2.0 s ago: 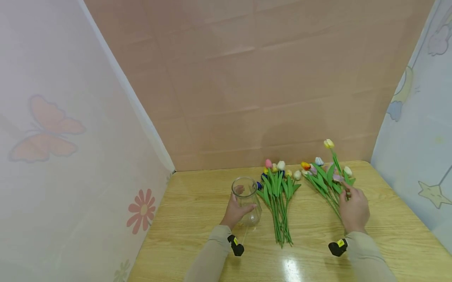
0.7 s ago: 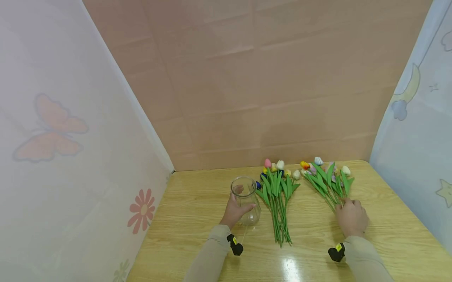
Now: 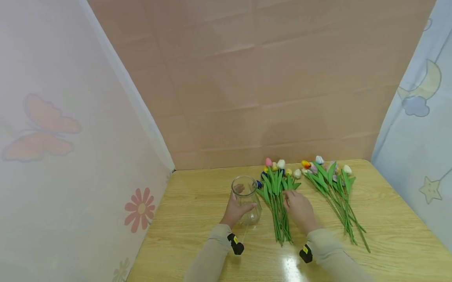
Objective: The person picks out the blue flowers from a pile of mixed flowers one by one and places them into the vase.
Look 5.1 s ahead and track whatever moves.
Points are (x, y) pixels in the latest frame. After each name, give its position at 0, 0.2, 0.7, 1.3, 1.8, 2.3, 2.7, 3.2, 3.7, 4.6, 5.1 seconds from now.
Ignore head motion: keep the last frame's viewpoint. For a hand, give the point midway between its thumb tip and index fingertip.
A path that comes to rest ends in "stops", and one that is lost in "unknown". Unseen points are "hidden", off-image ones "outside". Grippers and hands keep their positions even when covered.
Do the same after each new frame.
bright yellow tulip: (273, 193) (273, 193) (273, 193) (272, 192) (272, 191) (280, 180) (322, 178) (340, 185) (340, 190) stops
right hand: (289, 199) (281, 207) (278, 212) (276, 205) (275, 199) (286, 190) (325, 187) (345, 194) (345, 205) (293, 202) (280, 207)

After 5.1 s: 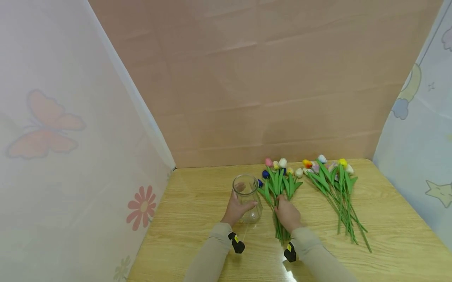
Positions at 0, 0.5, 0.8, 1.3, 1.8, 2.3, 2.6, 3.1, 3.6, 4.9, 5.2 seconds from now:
blue tulip: (275, 197) (275, 197) (276, 198) (279, 193) (283, 182) (281, 182) (281, 183) (273, 185) (272, 188) (249, 181) (252, 180)
left hand: (253, 194) (253, 194) (254, 195) (255, 195) (254, 195) (252, 194) (245, 189) (267, 176) (277, 180) (251, 179) (251, 179)
right hand: (281, 206) (280, 204) (279, 203) (282, 197) (288, 194) (286, 198) (286, 198) (281, 199) (279, 203) (285, 209) (285, 208)

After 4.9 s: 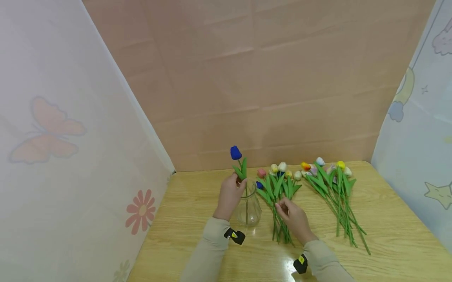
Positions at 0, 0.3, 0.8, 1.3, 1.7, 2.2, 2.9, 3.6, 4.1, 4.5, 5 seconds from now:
blue tulip with pale tip: (272, 204) (272, 204) (272, 204) (272, 204) (272, 204) (273, 204) (273, 201) (282, 187) (279, 187) (269, 188) (232, 167)
left hand: (249, 181) (249, 181) (232, 177) (248, 194) (252, 196) (252, 196) (252, 197) (247, 193) (255, 180) (274, 184) (235, 162)
right hand: (283, 211) (283, 211) (283, 211) (284, 212) (282, 213) (279, 215) (279, 209) (288, 196) (285, 197) (278, 200) (280, 208)

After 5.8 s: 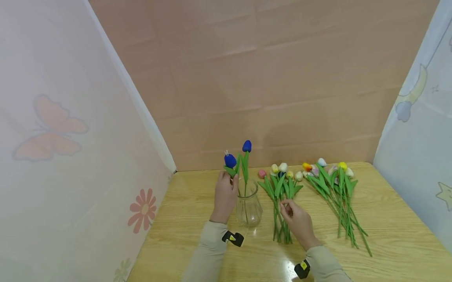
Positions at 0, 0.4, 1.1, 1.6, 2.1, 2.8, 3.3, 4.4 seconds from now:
blue tulip with pale tip: (237, 184) (243, 189) stops
cream white tulip: (292, 197) (292, 197) (292, 197) (292, 197) (289, 199) (291, 193) (316, 169) (335, 190)
left hand: (241, 176) (243, 182) (248, 197) stops
right hand: (286, 209) (286, 210) (286, 211) (290, 211) (293, 216) (299, 203) (326, 181) (345, 203)

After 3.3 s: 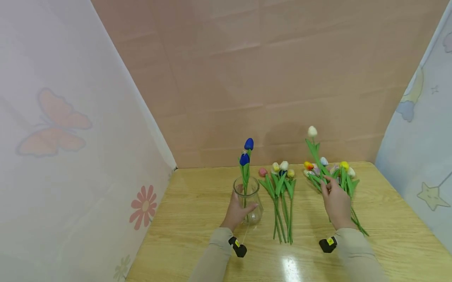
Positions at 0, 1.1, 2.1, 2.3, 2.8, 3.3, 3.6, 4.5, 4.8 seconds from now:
cream white tulip: (321, 169) (338, 190) stops
right hand: (329, 181) (347, 202) (290, 208) (289, 208) (290, 206) (290, 203) (292, 202) (283, 209) (281, 216)

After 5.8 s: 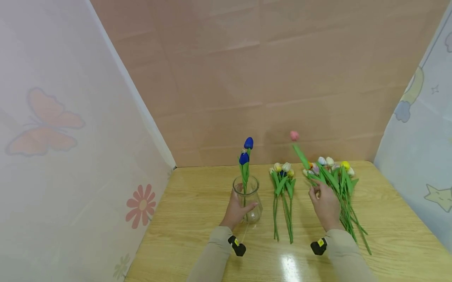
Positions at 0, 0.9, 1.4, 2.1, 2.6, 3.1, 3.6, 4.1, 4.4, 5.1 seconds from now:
pink tulip: (311, 175) (339, 187) (338, 183) stops
white tulip: (282, 192) (282, 192) (282, 192) (282, 192) (281, 191) (281, 187) (316, 167) (335, 184) (333, 186) (332, 187)
right hand: (317, 185) (344, 200) (300, 193) (282, 211) (283, 206) (286, 194) (324, 179) (345, 192) (344, 200) (340, 195)

